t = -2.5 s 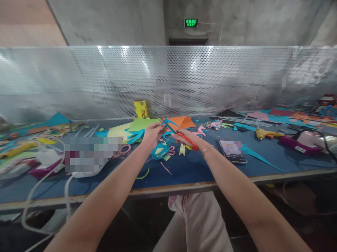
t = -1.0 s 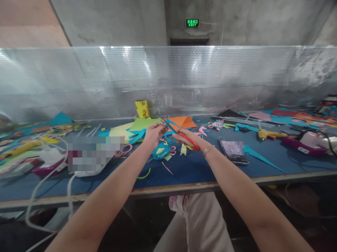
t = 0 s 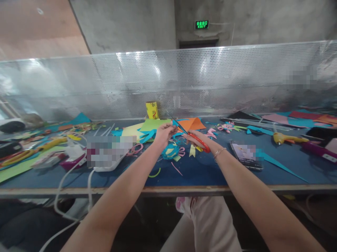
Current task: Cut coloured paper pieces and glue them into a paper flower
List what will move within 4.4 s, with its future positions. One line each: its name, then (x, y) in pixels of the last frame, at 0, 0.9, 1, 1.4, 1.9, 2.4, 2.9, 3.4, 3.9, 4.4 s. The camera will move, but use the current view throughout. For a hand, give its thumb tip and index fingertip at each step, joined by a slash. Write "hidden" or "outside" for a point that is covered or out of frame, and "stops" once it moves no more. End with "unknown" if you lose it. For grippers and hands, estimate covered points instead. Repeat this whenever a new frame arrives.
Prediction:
blue pronged paper cutout: (176, 126) (173, 126) (172, 125) (173, 124) (172, 122) (174, 123) (171, 122) (172, 126) stops
left hand: (177, 127)/(173, 127) (174, 127)/(171, 126) (174, 128)/(170, 127) (174, 127)/(171, 127) (175, 126)/(172, 126) (176, 127)/(172, 126) (172, 126)/(170, 125) (172, 128)/(172, 125) (168, 123)/(166, 122) (170, 125)/(168, 122)
right hand: (184, 137)/(188, 141) (184, 133)/(187, 134) (184, 134)/(186, 134) (184, 134)/(187, 134) (183, 137)/(187, 137) (185, 135)/(189, 133) (185, 140)/(187, 136) (186, 140)/(189, 136) (184, 135)/(188, 139) (185, 139)/(190, 143)

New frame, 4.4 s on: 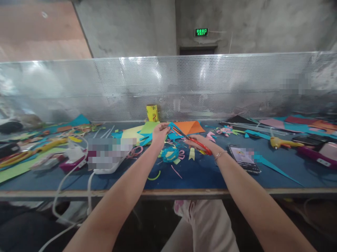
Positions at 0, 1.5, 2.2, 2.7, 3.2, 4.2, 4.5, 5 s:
blue pronged paper cutout: (173, 129) (179, 130) stops
left hand: (171, 128)/(168, 125) (175, 131)/(174, 128) stops

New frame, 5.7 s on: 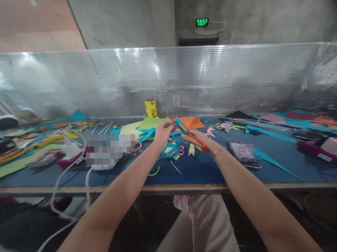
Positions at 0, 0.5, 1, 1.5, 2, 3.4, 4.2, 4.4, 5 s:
blue pronged paper cutout: (178, 125) (178, 125) (177, 124) (176, 125) (176, 124) (175, 124) (171, 123) (171, 123) (174, 124)
left hand: (176, 125)/(173, 124) (176, 127)/(175, 124) (177, 126)/(174, 125) (176, 126)/(172, 125) (175, 125)/(172, 124) (175, 125)/(173, 125) (168, 123)/(164, 122) (170, 124)/(167, 122) (172, 124)/(170, 121)

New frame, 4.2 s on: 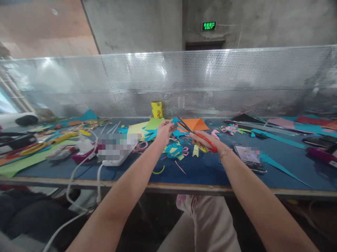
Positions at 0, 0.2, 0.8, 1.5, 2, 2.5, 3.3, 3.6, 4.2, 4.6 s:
left hand: (174, 124)/(170, 123) (176, 125)/(173, 123) (178, 125)/(175, 122) (180, 125)/(178, 125) stops

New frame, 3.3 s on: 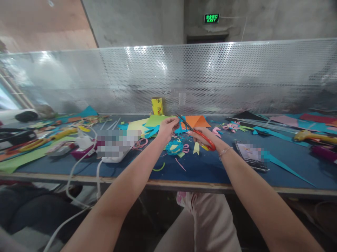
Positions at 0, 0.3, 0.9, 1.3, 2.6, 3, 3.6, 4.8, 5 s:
red-handled scissors: (195, 131) (195, 130) (195, 129) (195, 130) (194, 129) (194, 129) (199, 129) (200, 123) (200, 123)
blue pronged paper cutout: (182, 124) (182, 124) (182, 123) (182, 122) (184, 122) (184, 123) (179, 121) (192, 125) (192, 126)
left hand: (180, 120)/(178, 121) (181, 120)/(178, 121) (180, 120)/(178, 119) (181, 120)/(179, 120) (183, 123)/(180, 122) (183, 123)/(180, 122) (177, 122)/(175, 120) (191, 131)/(188, 132) (191, 132)/(189, 132)
right hand: (187, 134)/(194, 139) (189, 133)/(193, 139) (189, 130)/(192, 138) (189, 131)/(191, 137) (188, 132)/(190, 137) (188, 132)/(192, 138) (190, 130)/(194, 131) (193, 128)/(196, 124) (194, 131)/(194, 126)

